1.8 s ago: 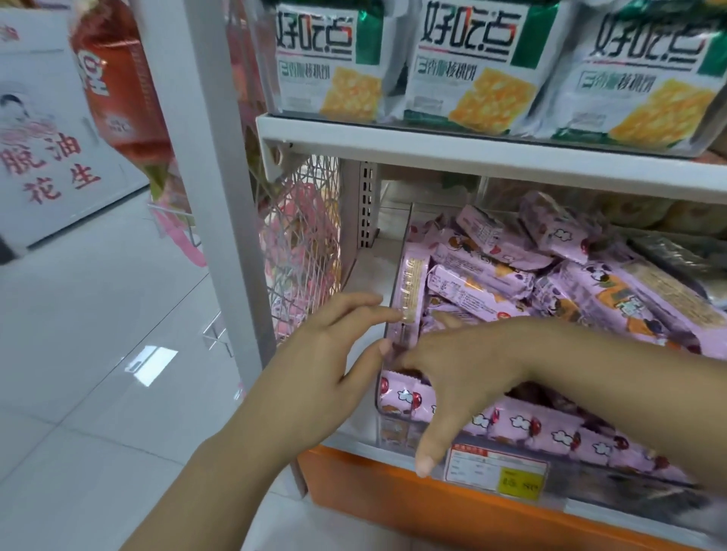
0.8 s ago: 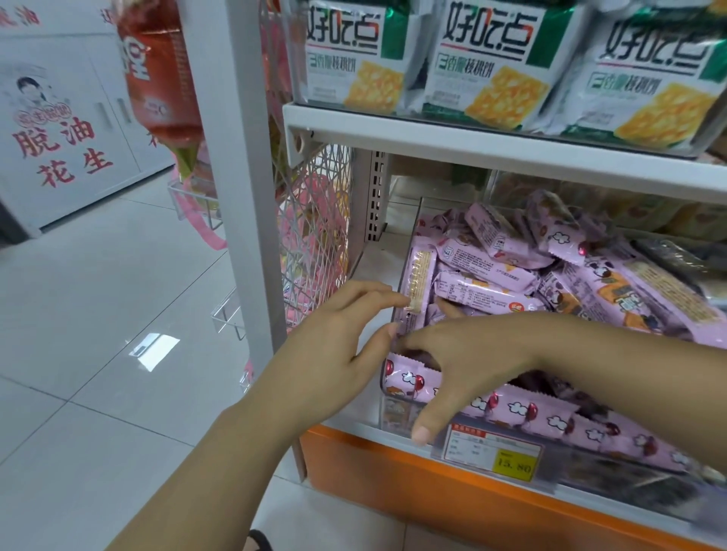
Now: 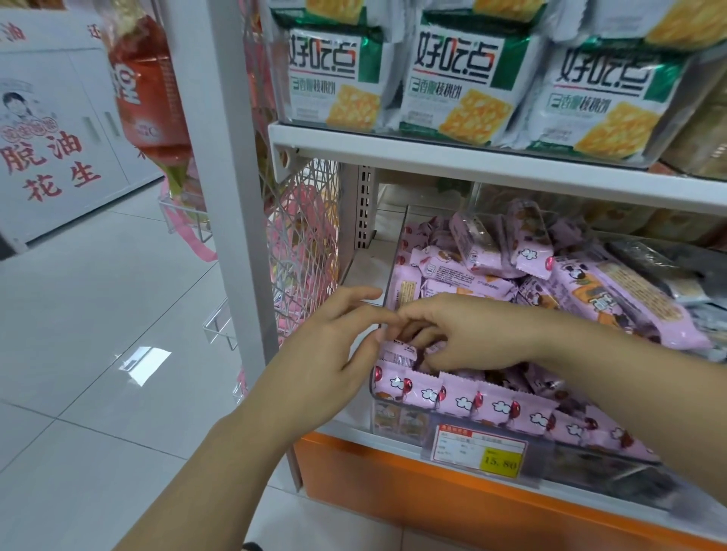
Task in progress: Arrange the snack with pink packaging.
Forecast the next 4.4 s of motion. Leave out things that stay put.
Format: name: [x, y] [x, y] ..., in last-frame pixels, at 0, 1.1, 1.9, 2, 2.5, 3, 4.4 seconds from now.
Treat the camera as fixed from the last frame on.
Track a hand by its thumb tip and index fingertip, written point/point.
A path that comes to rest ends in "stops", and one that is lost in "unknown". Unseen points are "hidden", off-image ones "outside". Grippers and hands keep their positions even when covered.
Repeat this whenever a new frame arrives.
pink snack packet: hidden [425, 286] [370, 277] [366, 273] [343, 262] [345, 258] [403, 335]
pink snack packet: [403, 293] [403, 293] [403, 293] [403, 293] [402, 323] [421, 301] [445, 315]
left hand: [380, 332]/[406, 321] [393, 293]/[394, 257] [374, 276]/[350, 241] [367, 270]/[344, 241] [341, 257]/[317, 228] [347, 253]/[316, 225] [416, 330]/[421, 287]
right hand: [414, 363]/[383, 342] [474, 257]/[464, 262] [425, 295]/[410, 265] [420, 292]/[408, 253] [402, 311]/[401, 255] [430, 288]/[433, 273] [455, 303]/[468, 286]

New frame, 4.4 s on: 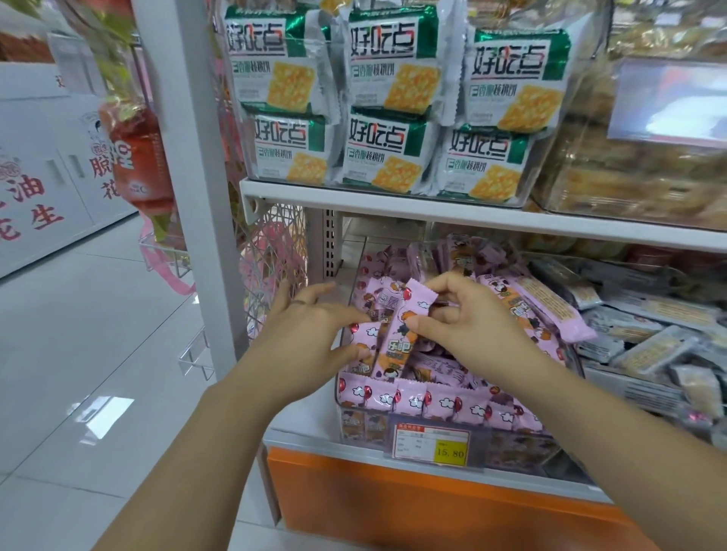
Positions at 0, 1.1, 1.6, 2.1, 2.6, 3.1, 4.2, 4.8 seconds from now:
pink snack packet: [403, 331] [385, 365] [391, 355] [396, 350] [396, 355] [393, 349] [384, 367] [383, 366]
left hand: [373, 342]/[376, 305] [370, 346]/[372, 349] [351, 339]/[371, 333] [350, 339]/[367, 330] [346, 341]/[365, 334] [346, 339]/[364, 332] [378, 343]/[385, 330] [384, 353]/[384, 346]
right hand: [402, 316]/[411, 301] [383, 369]/[380, 356] [388, 346]/[386, 331] [383, 346]/[374, 316] [383, 369]/[394, 350] [383, 358]/[378, 332] [427, 314]/[406, 303] [529, 368]/[459, 355]

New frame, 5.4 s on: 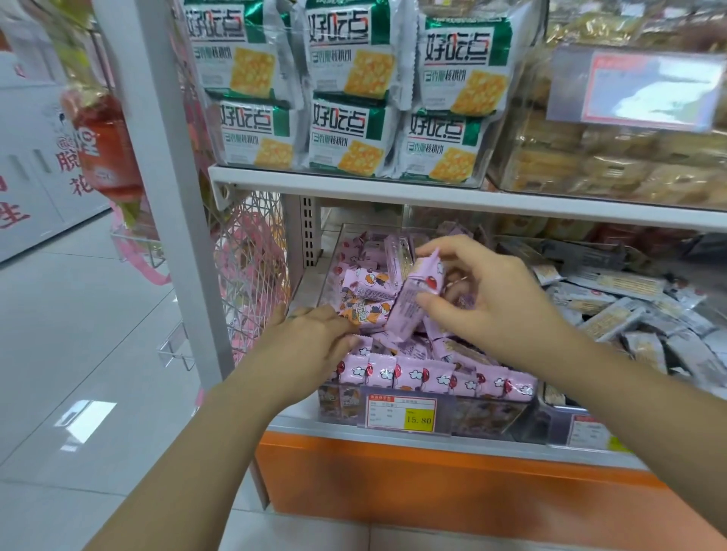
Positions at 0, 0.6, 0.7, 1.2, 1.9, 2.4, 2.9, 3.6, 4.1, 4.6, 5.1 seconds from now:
pink snack packet: [415, 298] [383, 336] [384, 336] [384, 331] [385, 336] [382, 332] [385, 332] [382, 336] [377, 327] [369, 290] [343, 313]
left hand: [358, 333]/[357, 330] [358, 333]/[361, 327] [357, 332]/[360, 326] [354, 334]/[357, 332] [353, 334]/[356, 332] [351, 334]/[356, 332] [351, 334]/[356, 334] [350, 334]/[356, 332] [349, 333]/[356, 333] [332, 327]/[353, 320] [313, 309]/[332, 304]
right hand: [412, 291]/[413, 258] [364, 330]/[380, 328] [366, 340]/[368, 320] [370, 334]/[370, 314] [370, 346]/[376, 330] [372, 331]/[375, 316] [380, 330]/[367, 309] [383, 345]/[356, 331] [369, 336]/[359, 311] [359, 288]/[352, 255] [327, 324]/[329, 308]

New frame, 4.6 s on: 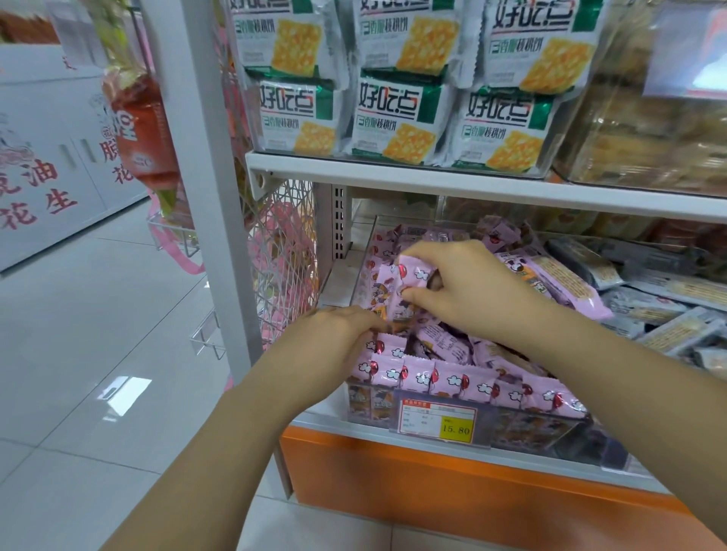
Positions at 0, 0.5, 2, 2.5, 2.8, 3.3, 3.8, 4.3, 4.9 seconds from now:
pink snack packet: [408, 289] [376, 311] stops
pink snack packet: hidden hidden [417, 274] [428, 245] [430, 253] stops
pink snack packet: [531, 292] [531, 292] [531, 292] [531, 292] [531, 292] [531, 292] [531, 292] outside outside
left hand: [365, 326]/[387, 318] [347, 307]/[367, 302] [365, 311]/[378, 297] [366, 313]/[380, 293] [418, 326]/[427, 306] [456, 436]/[472, 424] outside outside outside
right hand: [396, 286]/[390, 250] [360, 321]/[361, 304] [425, 270]/[431, 264] [445, 254]/[450, 233] [444, 292]/[437, 271] [510, 456]/[502, 449] outside outside outside

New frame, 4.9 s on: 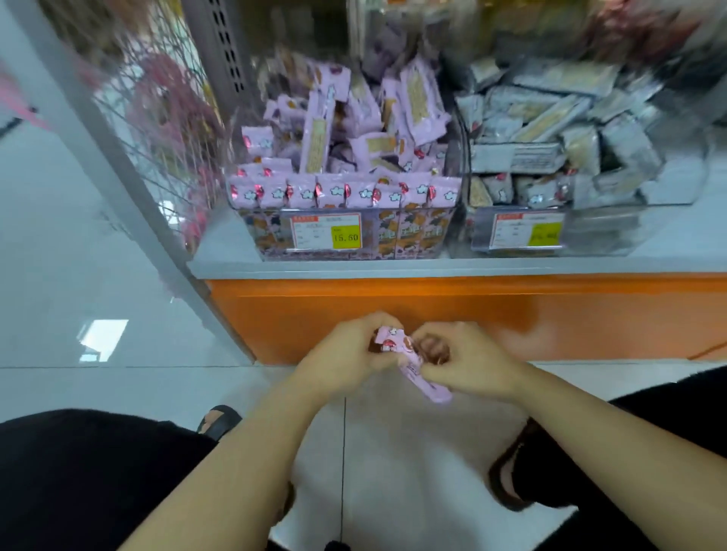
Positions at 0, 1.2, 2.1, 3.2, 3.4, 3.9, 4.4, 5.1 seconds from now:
pink snack packet: [411, 364] [426, 38] [421, 29] [417, 39] stops
pink snack packet: [421, 102] [421, 102] [421, 102] [419, 106] [419, 95] [409, 69] [258, 74] [257, 67]
pink snack packet: [317, 132] [319, 104] [333, 68] hidden hidden hidden hidden hidden
left hand: [407, 361]/[406, 338] [328, 123]/[301, 75] [310, 18]/[313, 39] [357, 73]/[340, 28] [344, 86]/[338, 39] [262, 100]/[269, 80] [221, 119]/[230, 100] [311, 130]/[328, 111]
right hand: [418, 371]/[409, 356] [426, 54]/[463, 14] [406, 49]/[413, 31] [410, 67]/[408, 32] [399, 99]/[410, 46] [409, 101]/[393, 66] [243, 78]/[247, 55] [361, 95]/[343, 82]

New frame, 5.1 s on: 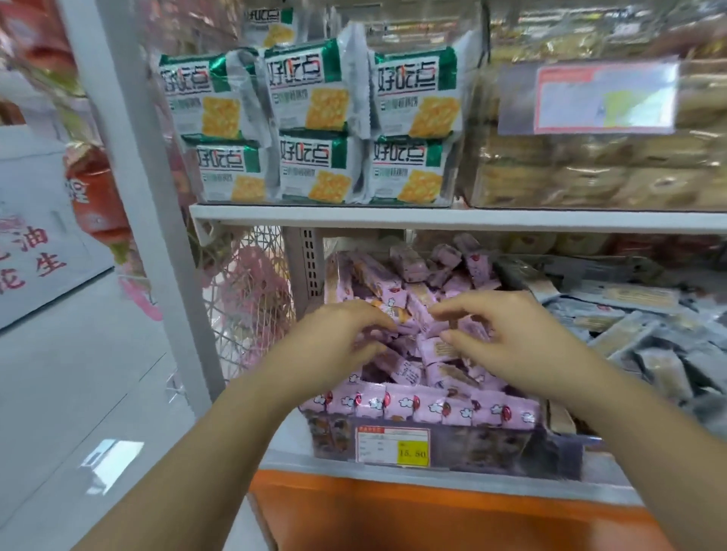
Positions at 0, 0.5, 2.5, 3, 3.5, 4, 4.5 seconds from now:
pink snack packet: hidden [449, 354] [463, 343] stops
left hand: [384, 340]/[399, 321] [406, 376]/[425, 357] unknown
right hand: [437, 326]/[419, 309] [445, 357]/[426, 335] [454, 328]/[450, 303] [456, 332]/[449, 304] [454, 326]/[450, 301] [454, 327]/[448, 302] [463, 327]/[446, 304]

